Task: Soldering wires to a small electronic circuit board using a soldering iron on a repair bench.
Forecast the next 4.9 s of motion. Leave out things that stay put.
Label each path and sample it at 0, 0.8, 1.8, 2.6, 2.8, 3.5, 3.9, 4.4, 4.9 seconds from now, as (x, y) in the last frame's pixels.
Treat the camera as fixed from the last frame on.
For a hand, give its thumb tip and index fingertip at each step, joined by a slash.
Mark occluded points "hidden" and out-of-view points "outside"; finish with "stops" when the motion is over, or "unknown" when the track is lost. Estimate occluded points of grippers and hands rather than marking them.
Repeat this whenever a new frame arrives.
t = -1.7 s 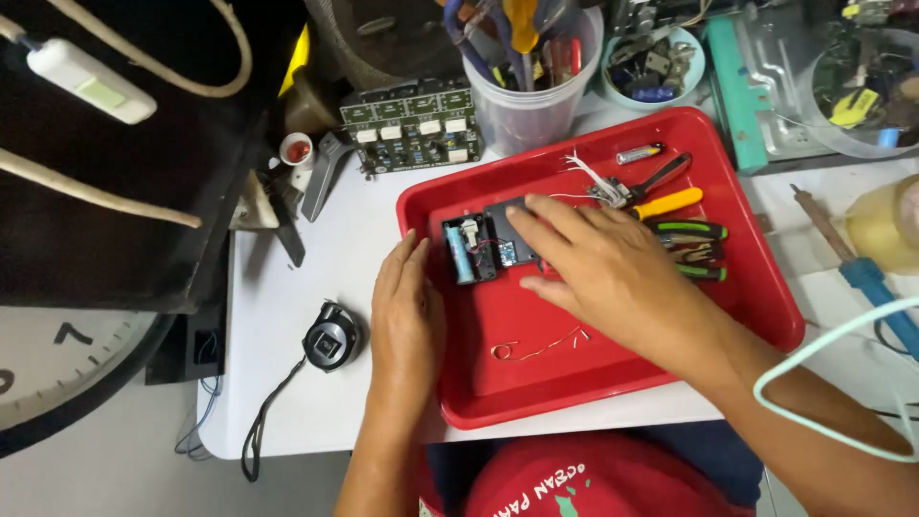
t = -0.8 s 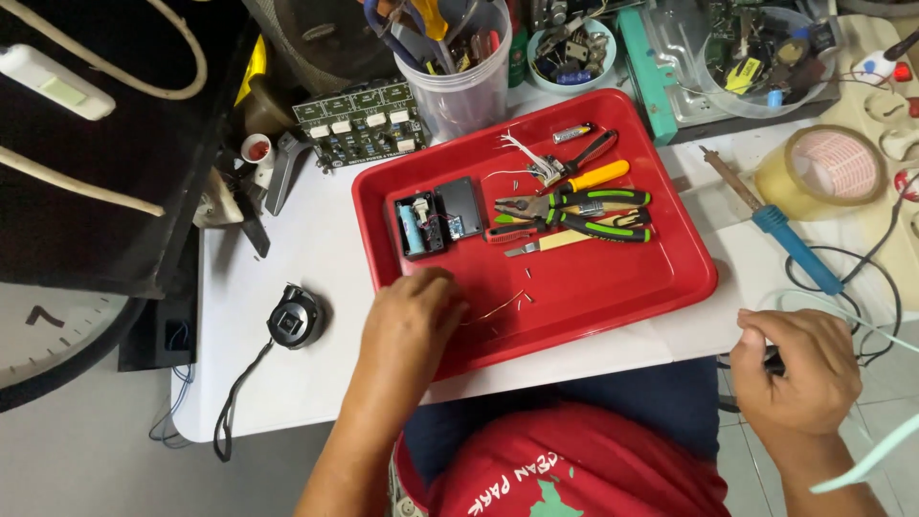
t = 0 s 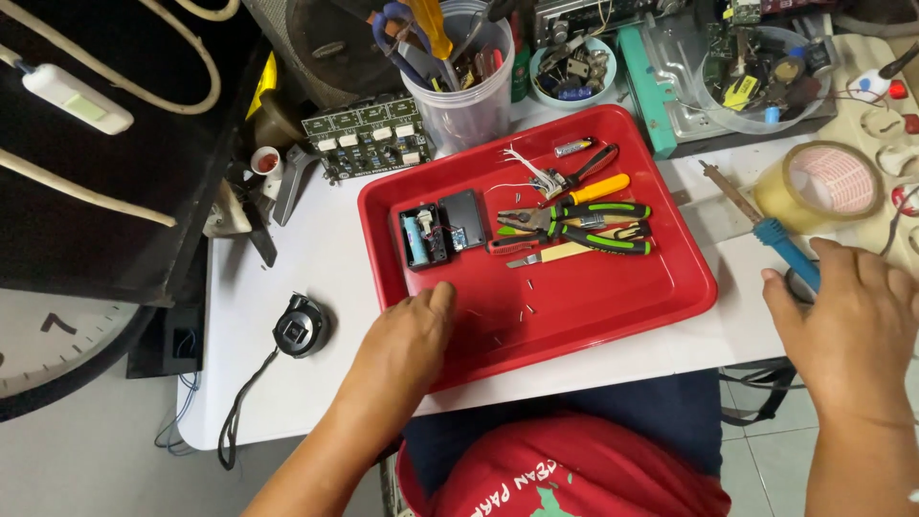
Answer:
blue-handled soldering iron: (774, 236) (778, 236) (601, 206) (541, 230) (552, 235) (618, 75) (528, 127) (570, 140) (549, 129)
thin solder wire with coiled end: (462, 312) (317, 307) (537, 286) hidden hidden hidden (297, 154) (377, 192) (358, 171)
left hand: (428, 321)/(439, 323) (297, 308)/(298, 311) (566, 285)/(579, 266) (553, 234)/(552, 259) (566, 239)/(565, 262) (378, 240)/(404, 203) (260, 160)/(299, 147) (339, 174)/(374, 176) (341, 161)/(346, 154)
right hand: (775, 276)/(821, 245) (779, 262)/(802, 248) (629, 227)/(623, 197) (577, 281)/(577, 252) (607, 242)/(583, 197) (702, 45)/(636, 53) (568, 100)/(535, 114) (611, 126)/(576, 131) (562, 97)/(546, 111)

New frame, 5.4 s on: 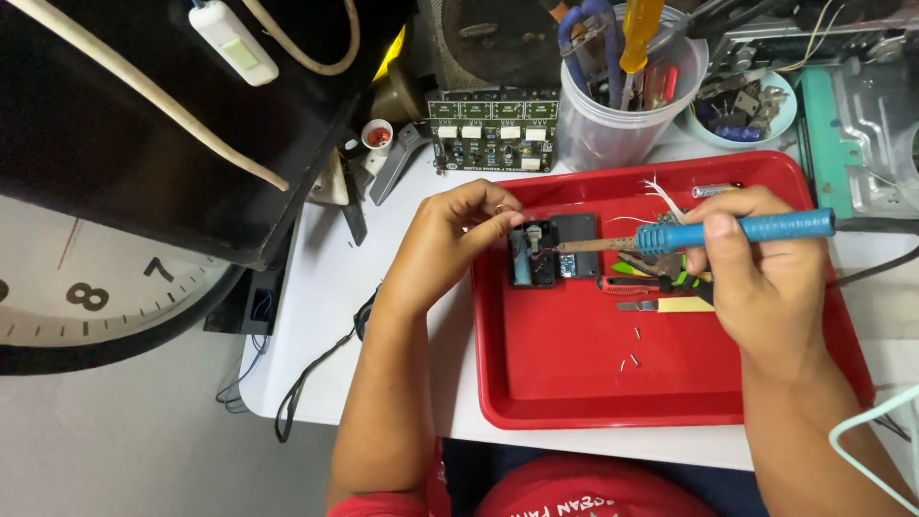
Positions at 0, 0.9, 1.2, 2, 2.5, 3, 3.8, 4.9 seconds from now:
blue-handled soldering iron: (681, 236) (628, 260) (618, 269) (629, 264) (610, 268) stops
left hand: (518, 216)/(517, 221) (512, 237)/(504, 238) (506, 237)/(498, 239) stops
right hand: (714, 214)/(689, 222) (643, 255)/(634, 248) (626, 270)/(618, 258) (642, 261)/(634, 253) (620, 270)/(615, 259) stops

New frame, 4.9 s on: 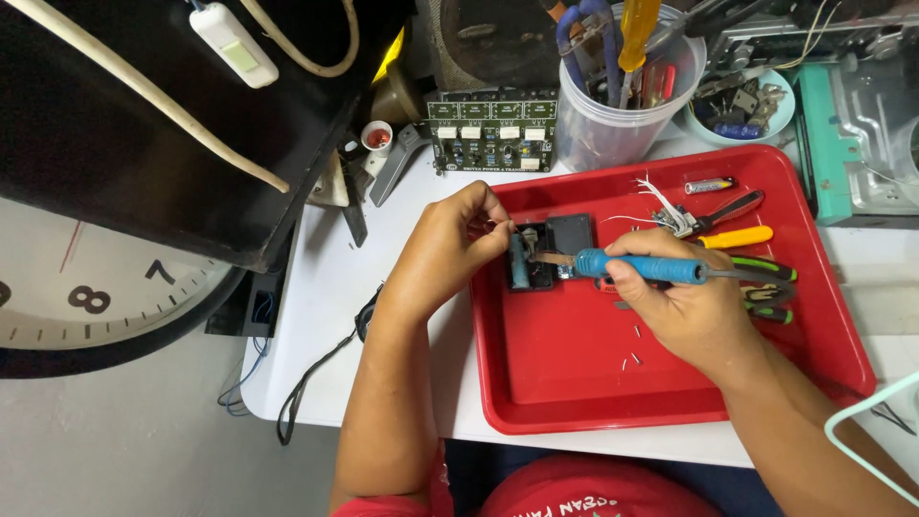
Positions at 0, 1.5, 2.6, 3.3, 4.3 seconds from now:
blue-handled soldering iron: (605, 264) (609, 264) (605, 264) (654, 223) (663, 142)
thin solder wire with coiled end: (507, 224) (502, 222) (506, 224) (490, 206) (489, 196)
left hand: (504, 230)/(498, 232) (504, 228)/(497, 224) (510, 231)/(501, 228) (486, 205)/(475, 213) (485, 194)/(474, 204)
right hand: (615, 267)/(611, 256) (612, 260)/(610, 254) (608, 260)/(607, 255) (677, 209)/(659, 201) (674, 126)/(667, 130)

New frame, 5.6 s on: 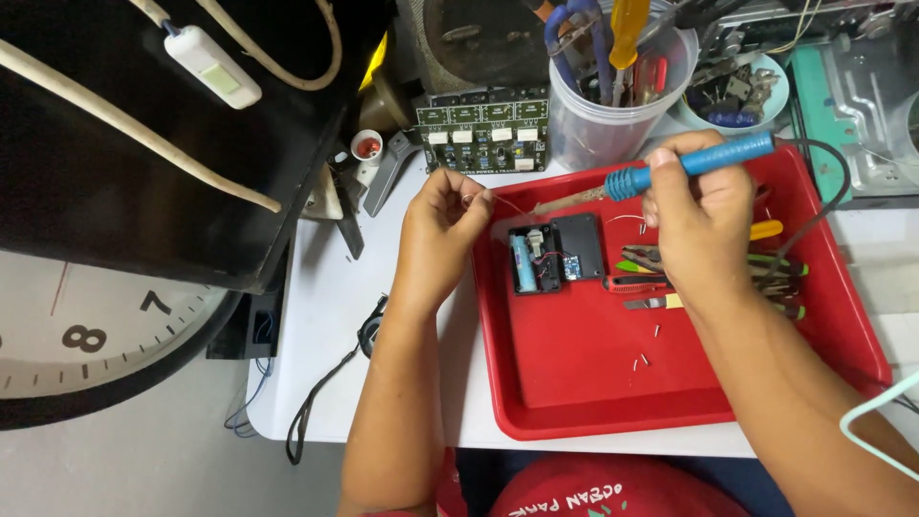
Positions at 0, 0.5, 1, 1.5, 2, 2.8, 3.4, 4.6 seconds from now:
blue-handled soldering iron: (643, 178) (650, 136) (652, 161) (644, 179) (629, 195) (606, 203) stops
thin solder wire with coiled end: (495, 198) (495, 178) (493, 184) (492, 203) (490, 198) (491, 204) stops
left hand: (485, 194)/(476, 206) (484, 176)/(478, 185) (479, 181)/(474, 191) (485, 200)/(477, 209) (481, 198)/(472, 208) (485, 201)/(479, 201) stops
right hand: (659, 153)/(655, 168) (680, 105)/(676, 120) (664, 142)/(666, 146) (672, 157)/(655, 165) (647, 179)/(640, 183) (621, 194)/(611, 193) stops

